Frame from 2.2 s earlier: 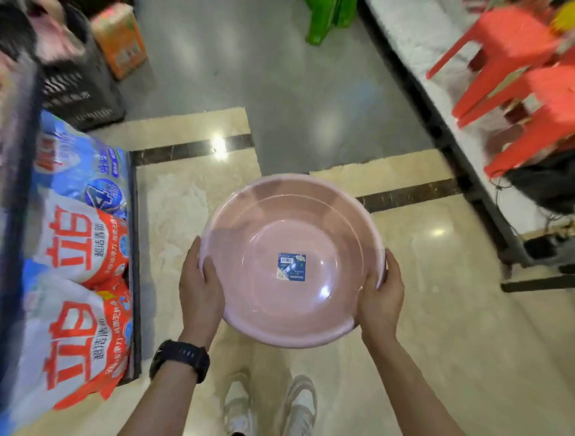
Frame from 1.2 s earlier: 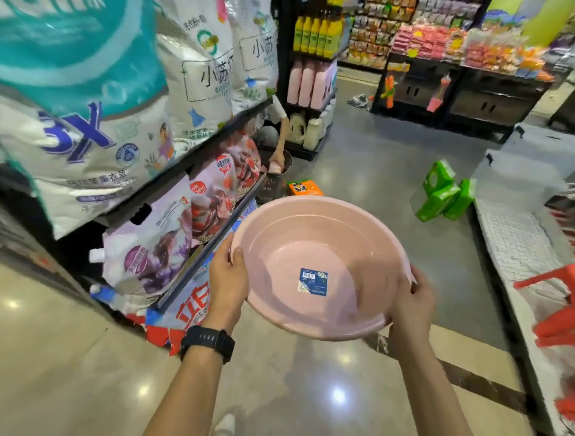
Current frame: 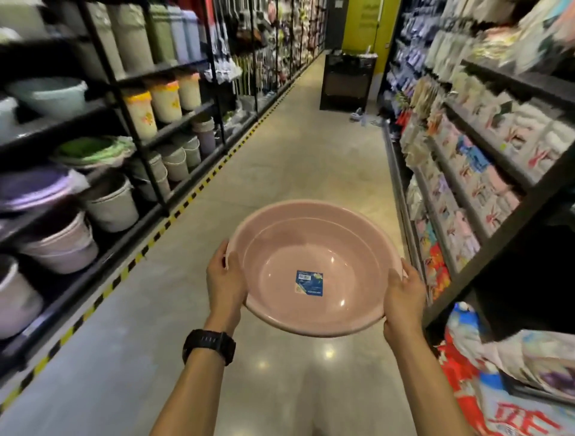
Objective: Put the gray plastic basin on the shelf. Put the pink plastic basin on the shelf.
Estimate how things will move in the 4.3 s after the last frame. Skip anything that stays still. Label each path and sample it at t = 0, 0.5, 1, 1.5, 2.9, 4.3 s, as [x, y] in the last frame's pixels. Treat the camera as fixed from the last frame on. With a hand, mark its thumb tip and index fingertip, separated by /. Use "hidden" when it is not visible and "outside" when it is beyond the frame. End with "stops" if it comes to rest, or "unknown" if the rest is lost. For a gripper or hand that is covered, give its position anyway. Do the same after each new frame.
pink plastic basin: [314, 268] [297, 195] [266, 172] [249, 170] [269, 263] [268, 265]
left hand: [233, 252]/[244, 235] [238, 188]/[235, 178] [220, 171]/[214, 166] [213, 173]/[209, 169] [246, 266]/[243, 263] [246, 269]/[244, 268]
right hand: [391, 268]/[399, 253] [350, 191]/[351, 182] [305, 166]/[309, 161] [282, 166]/[287, 162] [291, 263]/[293, 260] [292, 259]/[289, 261]

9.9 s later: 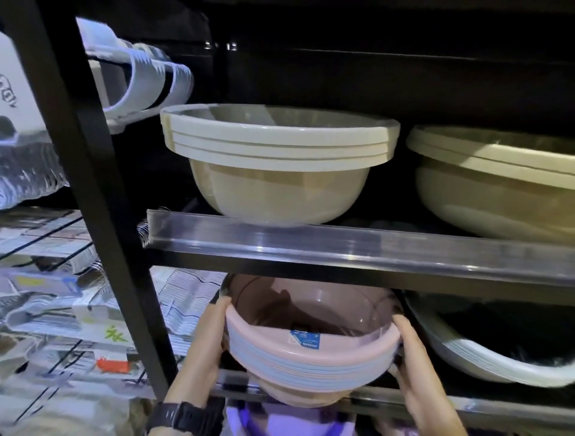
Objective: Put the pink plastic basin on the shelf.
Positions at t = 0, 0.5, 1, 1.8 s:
pink plastic basin: [311, 324] [308, 319] [308, 318] [310, 307]
blue-gray plastic basin: [307, 391] [303, 373] hidden hidden
left hand: [235, 294]/[243, 304] [268, 361]/[209, 289] [273, 367]/[224, 303] [287, 341]/[236, 301]
right hand: [389, 315]/[378, 319] [346, 377]/[399, 311] [328, 386]/[387, 311] [328, 345]/[371, 323]

